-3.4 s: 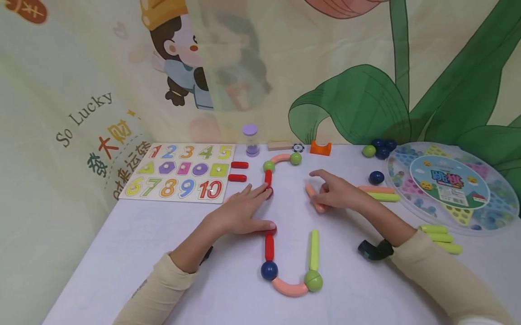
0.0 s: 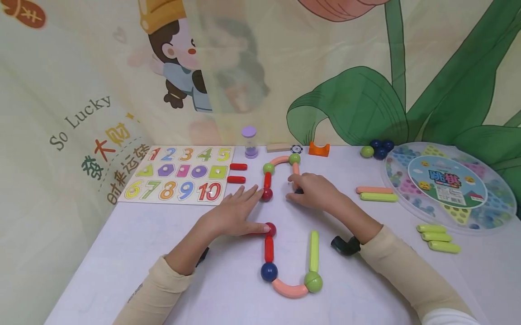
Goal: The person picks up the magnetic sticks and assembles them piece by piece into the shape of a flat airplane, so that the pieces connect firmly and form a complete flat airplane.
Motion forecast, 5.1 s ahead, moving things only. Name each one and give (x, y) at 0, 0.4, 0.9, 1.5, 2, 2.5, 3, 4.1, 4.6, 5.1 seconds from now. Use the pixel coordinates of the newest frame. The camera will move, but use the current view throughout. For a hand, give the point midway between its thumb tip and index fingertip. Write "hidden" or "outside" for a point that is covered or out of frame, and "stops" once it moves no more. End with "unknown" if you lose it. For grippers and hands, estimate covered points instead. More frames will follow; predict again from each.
green magnetic ball: (367, 152) (367, 152) (367, 152) (367, 152) (360, 153) (321, 216) (312, 227) (306, 228) stops
right hand: (287, 193) (288, 193) (288, 189) (364, 152) (360, 153) (320, 219) (301, 236) (296, 205) (242, 177) (243, 183)

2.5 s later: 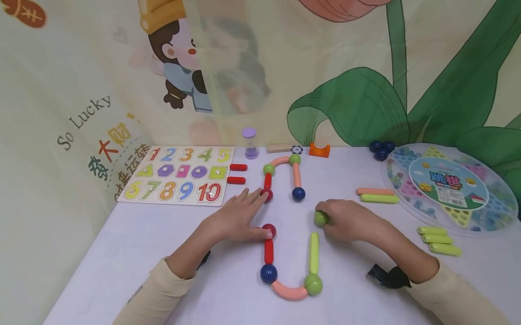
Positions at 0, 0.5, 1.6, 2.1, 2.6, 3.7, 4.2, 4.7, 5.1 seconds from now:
green magnetic ball: (321, 218) (311, 229) (303, 228) stops
short red magnetic stick: (236, 181) (236, 181) (236, 181) (236, 181) (242, 181) (280, 192) stops
short red magnetic stick: (239, 167) (239, 167) (239, 167) (239, 167) (239, 167) (239, 167) (245, 179) (296, 227) (283, 231)
right hand: (320, 220) (300, 238) (296, 206) (242, 178) (243, 184) (249, 173) (246, 186) (290, 230) (279, 234)

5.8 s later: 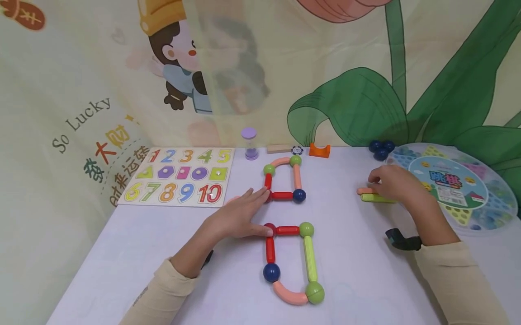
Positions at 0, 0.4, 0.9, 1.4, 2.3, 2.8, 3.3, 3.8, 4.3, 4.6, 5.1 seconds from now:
long pink magnetic stick: (371, 190) (372, 188) (321, 192) stops
long lime green magnetic stick: (379, 198) (379, 198) (379, 198) (386, 208) (330, 206) (328, 210) stops
dark blue magnetic ball: (380, 154) (380, 154) (380, 154) (380, 154) (380, 154) (380, 154) (375, 158) (348, 192) (347, 196) stops
right hand: (367, 188) (362, 193) (313, 196) (380, 211) (322, 213) (339, 194) (373, 160) (335, 196) (335, 211) (332, 211) (363, 205)

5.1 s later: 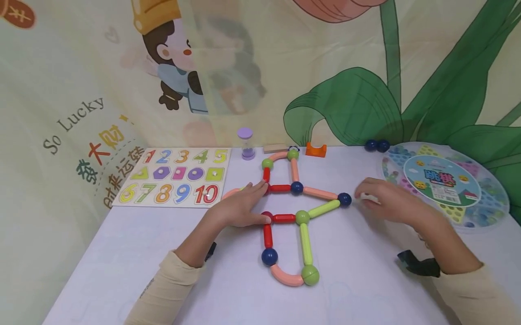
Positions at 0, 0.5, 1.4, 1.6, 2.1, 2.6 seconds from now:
short lime green magnetic stick: (427, 226) (425, 224) (353, 192) stops
short lime green magnetic stick: (434, 236) (434, 236) (434, 236) (434, 236) (424, 233) (360, 203)
right hand: (359, 204) (412, 227) (350, 195) (372, 201) (410, 234) (360, 209)

